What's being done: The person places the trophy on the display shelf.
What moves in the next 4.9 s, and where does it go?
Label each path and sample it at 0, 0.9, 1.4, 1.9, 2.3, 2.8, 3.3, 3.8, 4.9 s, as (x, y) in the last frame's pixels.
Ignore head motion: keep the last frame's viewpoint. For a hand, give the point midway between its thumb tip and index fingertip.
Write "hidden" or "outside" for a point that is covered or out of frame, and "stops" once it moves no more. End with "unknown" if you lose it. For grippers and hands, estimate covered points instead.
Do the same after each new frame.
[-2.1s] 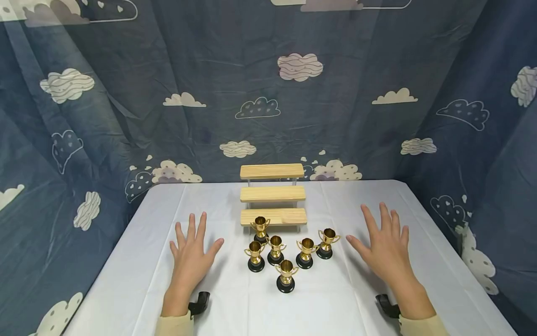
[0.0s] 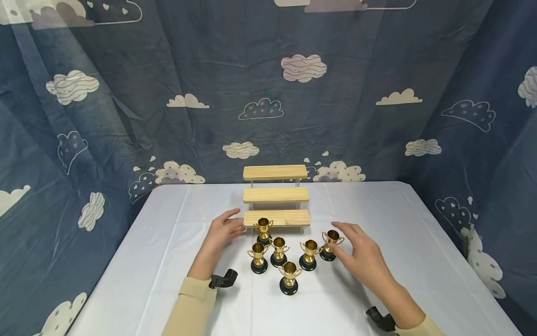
small gold trophy with black base: (331, 245) (330, 246) (331, 246) (331, 246) (330, 245) (331, 238) (330, 228) (323, 218) (300, 206)
right hand: (338, 232) (335, 234) (335, 234) (335, 234) (335, 233) (337, 227) (336, 218) (330, 208) (304, 195)

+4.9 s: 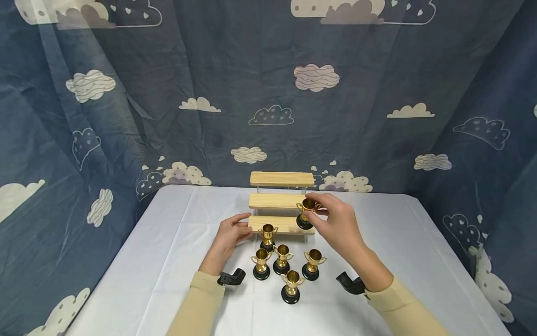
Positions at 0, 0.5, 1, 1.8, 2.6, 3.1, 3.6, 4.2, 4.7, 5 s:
small gold trophy with black base: (307, 214) (298, 206) (291, 203) (280, 191) (268, 181) (262, 171) (260, 167) stops
right hand: (312, 203) (301, 198) (295, 194) (284, 182) (272, 171) (267, 159) (267, 155) (269, 154) (265, 155) (263, 156)

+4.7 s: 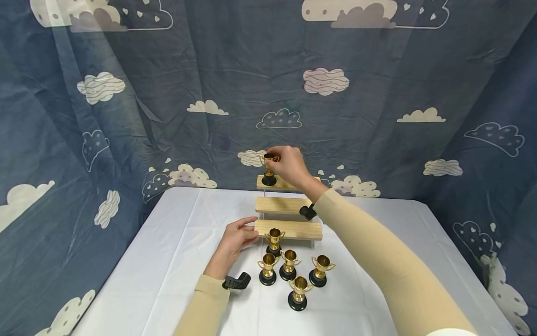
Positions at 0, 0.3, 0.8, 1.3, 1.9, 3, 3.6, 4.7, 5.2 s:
right hand: (272, 158) (271, 159) (272, 158) (274, 158) (288, 145) (301, 176) (304, 203) (322, 246) (327, 259)

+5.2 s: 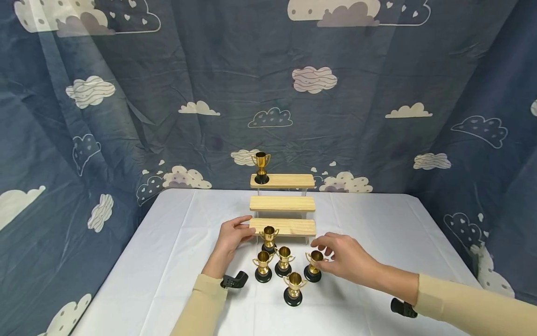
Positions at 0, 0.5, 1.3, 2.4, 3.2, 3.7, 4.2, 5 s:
small gold trophy with black base: (315, 266) (315, 267) (315, 267) (314, 259) (312, 249) (310, 240) (308, 232) (301, 212)
right hand: (320, 255) (319, 258) (319, 259) (319, 250) (318, 241) (317, 232) (315, 225) (307, 205)

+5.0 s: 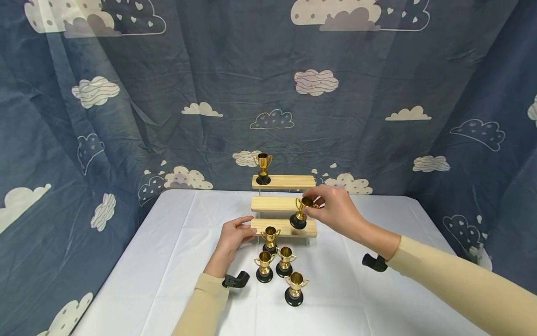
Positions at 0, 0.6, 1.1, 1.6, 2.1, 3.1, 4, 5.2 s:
small gold trophy with black base: (303, 213) (298, 200) (297, 191) (294, 182) (291, 178) (287, 173) (283, 168) (283, 168)
right hand: (309, 205) (306, 193) (305, 183) (301, 175) (297, 170) (292, 163) (288, 157) (288, 158)

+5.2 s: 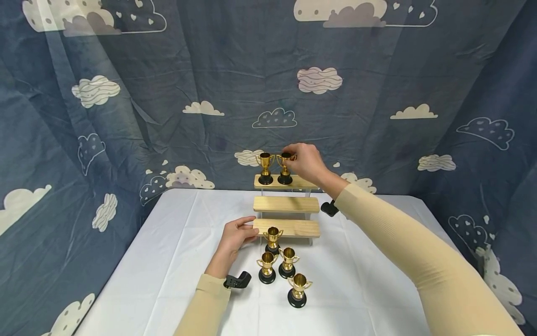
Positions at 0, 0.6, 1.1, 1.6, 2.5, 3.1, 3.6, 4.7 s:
right hand: (290, 157) (292, 156) (296, 154) (299, 157) (297, 187) (297, 216) (299, 240) (299, 271)

